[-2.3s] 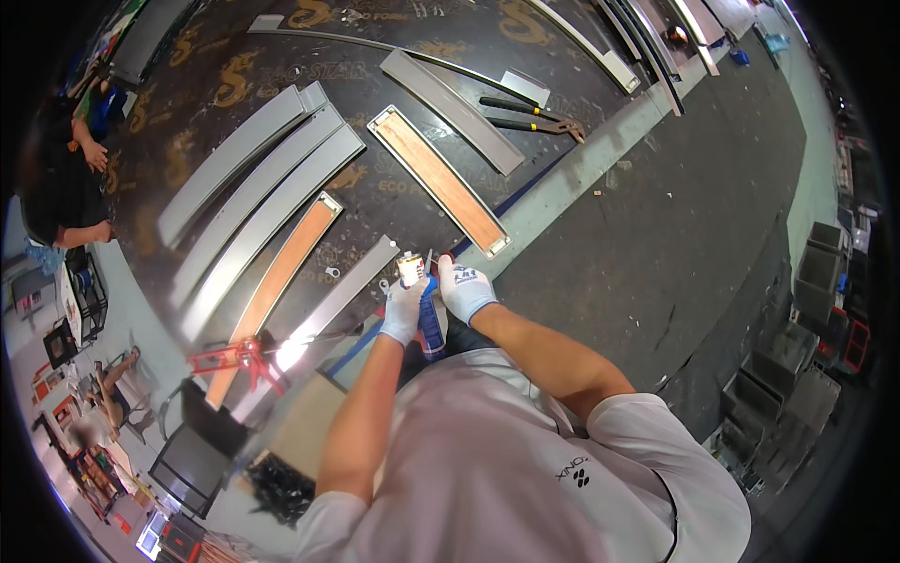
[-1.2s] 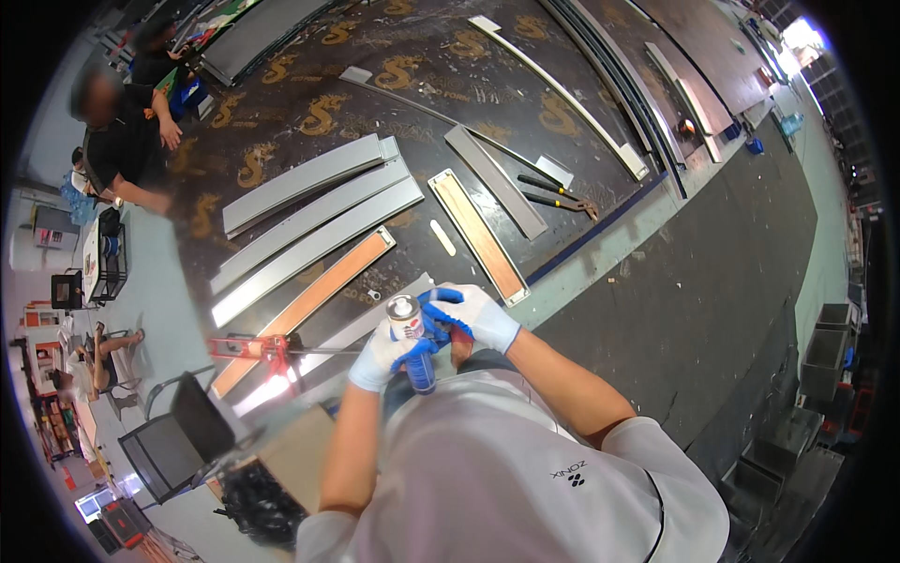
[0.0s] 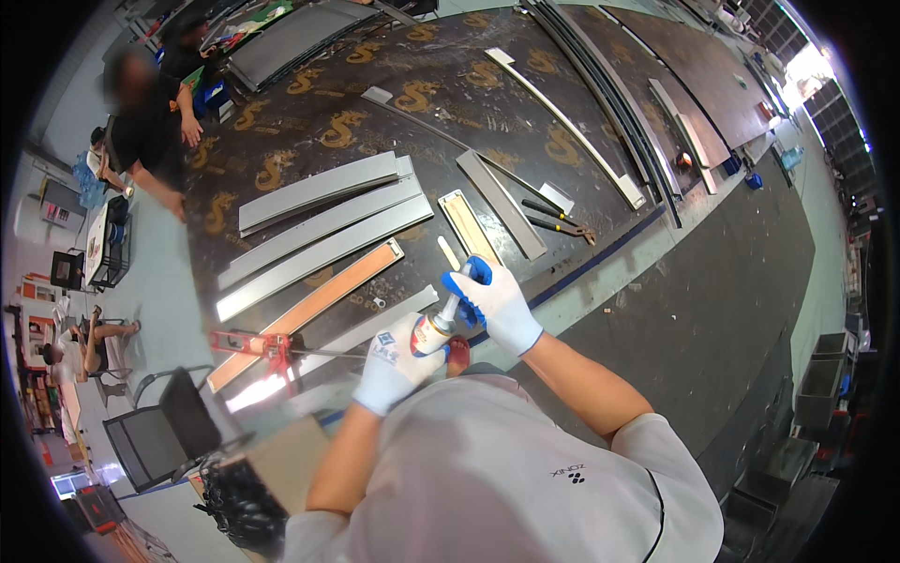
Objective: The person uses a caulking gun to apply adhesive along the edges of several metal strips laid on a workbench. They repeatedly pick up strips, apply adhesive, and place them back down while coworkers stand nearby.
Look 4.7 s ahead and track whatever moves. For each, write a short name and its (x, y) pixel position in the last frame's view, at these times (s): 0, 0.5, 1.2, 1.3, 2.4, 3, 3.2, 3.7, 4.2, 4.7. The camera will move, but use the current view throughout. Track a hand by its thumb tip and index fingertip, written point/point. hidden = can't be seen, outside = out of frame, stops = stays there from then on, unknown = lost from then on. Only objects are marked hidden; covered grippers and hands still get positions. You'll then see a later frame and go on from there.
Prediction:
blue and white sealant cartridge: (427, 338) (426, 334) (417, 336) (415, 338) (287, 415) (267, 414) (266, 400) (220, 345) (247, 329) (287, 288)
translucent cartridge nozzle: (453, 300) (449, 300) (440, 288) (439, 291) (276, 349) (264, 351) (260, 349) (184, 367) (207, 347) (225, 270)
red caulking gun: (262, 346) (262, 346) (262, 346) (262, 346) (262, 346) (262, 346) (258, 343) (294, 335) (267, 333) (340, 316)
left hand: (446, 353)/(430, 333) (448, 350)/(429, 328) (434, 354)/(423, 322) (432, 355)/(422, 324) (288, 391)/(289, 380) (270, 396)/(275, 386) (266, 382)/(262, 375) (194, 349)/(208, 346) (214, 325)/(231, 316) (228, 273)/(275, 245)
right hand: (450, 280)/(460, 288) (453, 287)/(454, 291) (436, 295)/(438, 298) (433, 296)/(435, 297) (269, 348)/(278, 354) (257, 356)/(264, 364) (271, 345)/(277, 355) (313, 367)/(326, 362) (280, 355)/(286, 355) (348, 374)/(362, 355)

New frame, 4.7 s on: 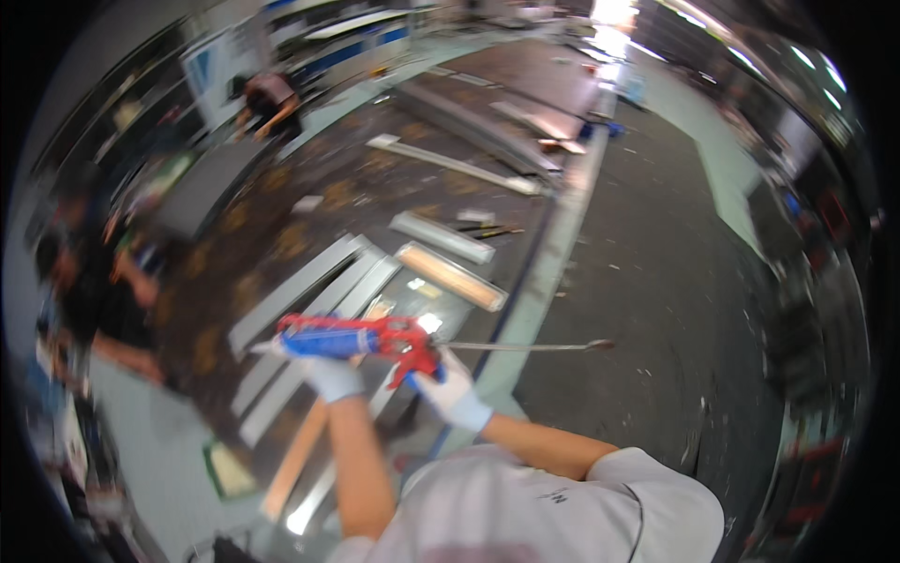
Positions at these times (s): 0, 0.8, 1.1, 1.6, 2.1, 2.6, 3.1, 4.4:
blue and white sealant cartridge: (326, 342) (652, 249) (675, 269) (606, 259) (521, 235) (471, 204) (453, 198) (486, 210)
translucent cartridge nozzle: (263, 348) (595, 180) (646, 209) (561, 221) (493, 216) (442, 213) (432, 217) (467, 226)
red caulking gun: (382, 338) (660, 278) (663, 300) (621, 290) (553, 252) (492, 203) (467, 189) (501, 200)
left hand: (271, 344)/(300, 314) (606, 218)/(617, 213) (629, 242)/(626, 238) (561, 253)/(561, 251) (469, 263)/(482, 254) (460, 326)/(466, 319) (490, 361)/(483, 352) (477, 344)/(482, 337)
right hand: (414, 372)/(416, 354) (659, 330)/(641, 314) (656, 347)/(642, 342) (637, 328)/(620, 335) (578, 269)/(563, 279) (513, 210)/(510, 225) (484, 192)/(483, 207) (520, 205)/(523, 217)

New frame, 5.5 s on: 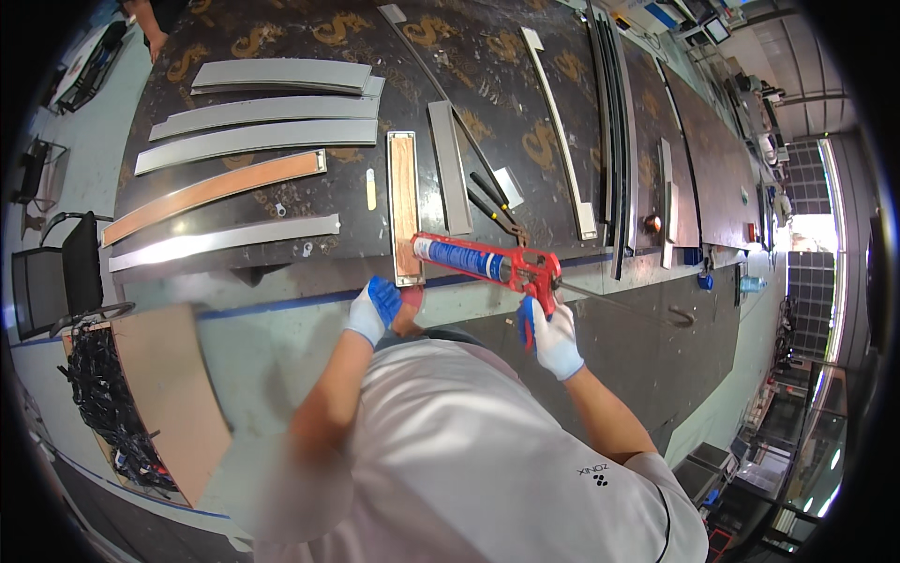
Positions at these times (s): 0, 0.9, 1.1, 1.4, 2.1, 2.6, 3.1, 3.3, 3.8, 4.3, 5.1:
blue and white sealant cartridge: (458, 258) (449, 145) (450, 152) (465, 161) (541, 118) (531, 117) stops
translucent cartridge nozzle: (409, 245) (405, 142) (407, 149) (410, 160) (523, 75) (505, 74) stops
red caulking gun: (506, 266) (489, 149) (490, 155) (515, 167) (548, 149) stops
short gray metal cover strip: (450, 166) (450, 166) (450, 166) (450, 166) (454, 156) (494, 152) (429, 191) (414, 196) (408, 204) stops
left hand: (371, 279)/(382, 281) (362, 291)/(377, 290) (359, 293)/(374, 292) (364, 298)/(373, 293) (451, 225)/(417, 213) (492, 243)/(474, 233) (379, 288)/(383, 283) (383, 288)/(393, 284) (396, 281)/(408, 282) (408, 284)/(409, 280) (409, 286)/(410, 289)
right hand: (526, 302)/(526, 308) (502, 176)/(503, 189) (502, 186)/(500, 199) (543, 195)/(515, 194) (553, 168)/(531, 161) (498, 191)/(494, 183) (411, 203)/(431, 174) (400, 206)/(421, 177) (396, 214)/(417, 185) (426, 224)/(439, 215) (428, 282)/(422, 286)

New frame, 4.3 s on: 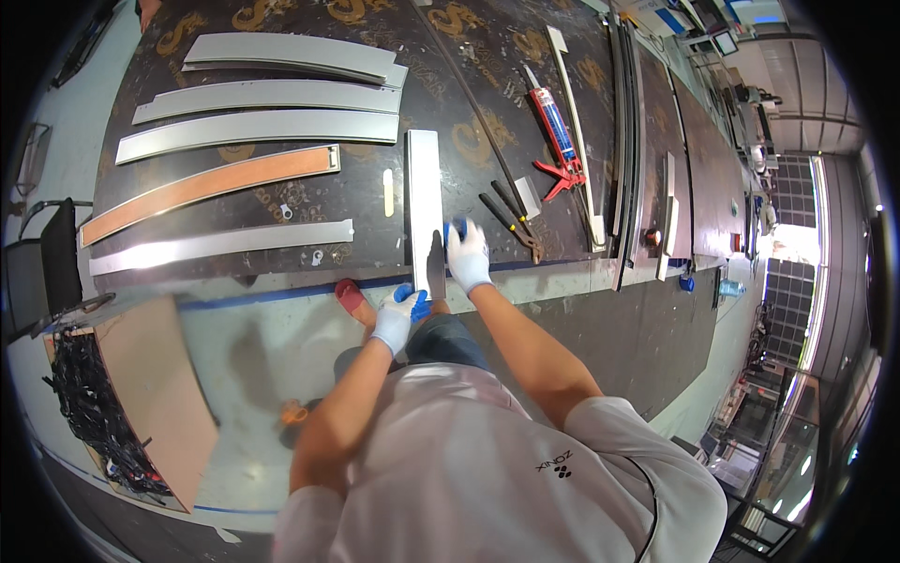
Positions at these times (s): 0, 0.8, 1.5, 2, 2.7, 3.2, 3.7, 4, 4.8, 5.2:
short gray metal cover strip: (426, 214) (455, 218) (582, 283) (672, 334) (671, 333) (644, 336) (613, 327) (582, 323) (689, 307) (663, 301)
left hand: (419, 292)/(418, 285) (423, 296)/(422, 299) (529, 287)/(524, 274) (562, 307)/(553, 299) (554, 314)/(551, 306) (534, 323)/(531, 316) (547, 317)/(536, 313) (551, 301)/(543, 289) (586, 228)/(578, 207) (577, 221)/(566, 203)
right hand: (442, 232)/(454, 221) (442, 293)/(436, 296) (548, 295)/(544, 281) (571, 313)/(567, 301) (575, 318)/(568, 302) (559, 324)/(553, 316) (567, 316)/(556, 311) (567, 308)/(554, 307) (596, 211)/(583, 186) (588, 202)/(582, 185)

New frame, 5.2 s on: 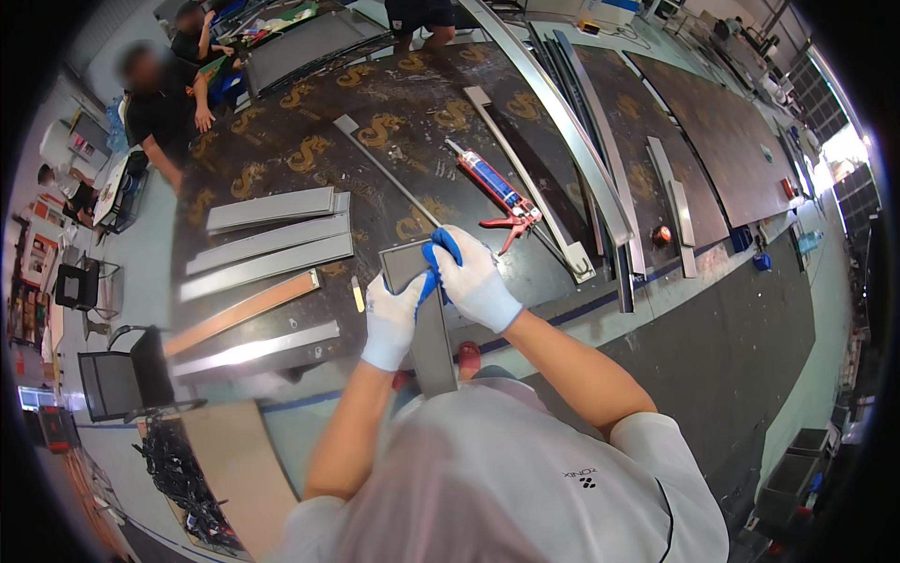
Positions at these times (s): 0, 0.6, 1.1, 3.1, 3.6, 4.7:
short gray metal cover strip: (425, 321) (498, 316) (523, 303) (468, 372) (478, 338) (425, 350)
left hand: (428, 273)/(425, 260) (502, 276)/(504, 271) (524, 262)/(524, 255) (503, 333)/(499, 335) (478, 325)/(474, 321) (424, 310)/(420, 301)
right hand: (431, 252)/(433, 239) (515, 262)/(511, 251) (555, 238)/(554, 236) (527, 315)/(528, 317) (502, 312)/(487, 301) (476, 264)/(458, 264)

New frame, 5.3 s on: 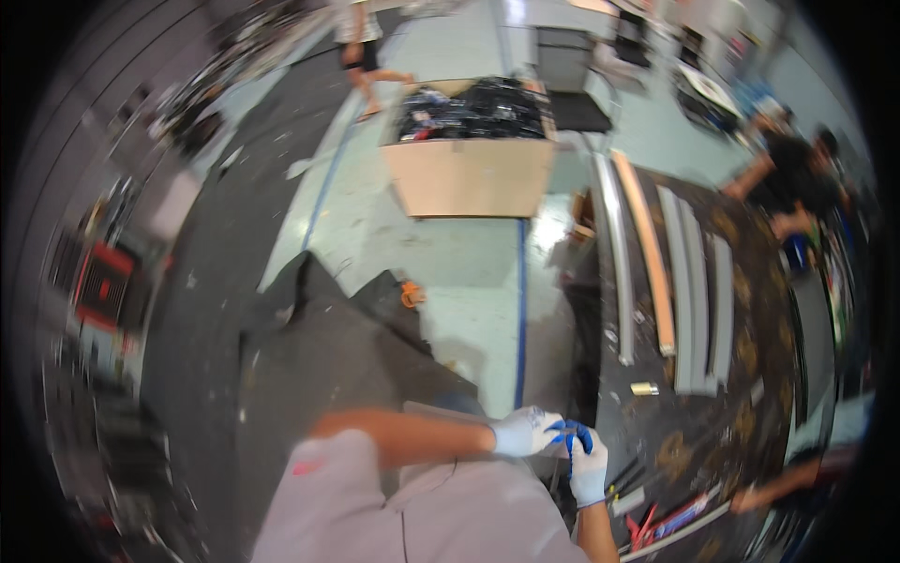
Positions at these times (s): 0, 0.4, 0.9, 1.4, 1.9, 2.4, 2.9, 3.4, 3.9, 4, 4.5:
short gray metal cover strip: (478, 424) (357, 448) hidden hidden hidden hidden hidden hidden hidden hidden hidden
left hand: (559, 433)/(558, 430) (420, 411)/(427, 409) (272, 448)/(277, 445) (243, 443)/(252, 442) (219, 450)/(228, 450) (205, 494)/(210, 495) (177, 512)/(183, 513) (150, 504)/(154, 502) (154, 504)/(158, 504) (154, 508)/(157, 508) (158, 533)/(161, 533)
right hand: (573, 437)/(571, 429) (431, 408)/(433, 406) (270, 438)/(270, 435) (240, 439)/(243, 438) (215, 444)/(220, 442) (198, 490)/(203, 488) (178, 510)/(182, 510) (143, 499)/(147, 500) (145, 501)/(148, 500) (146, 506)/(149, 505) (150, 529)/(154, 529)

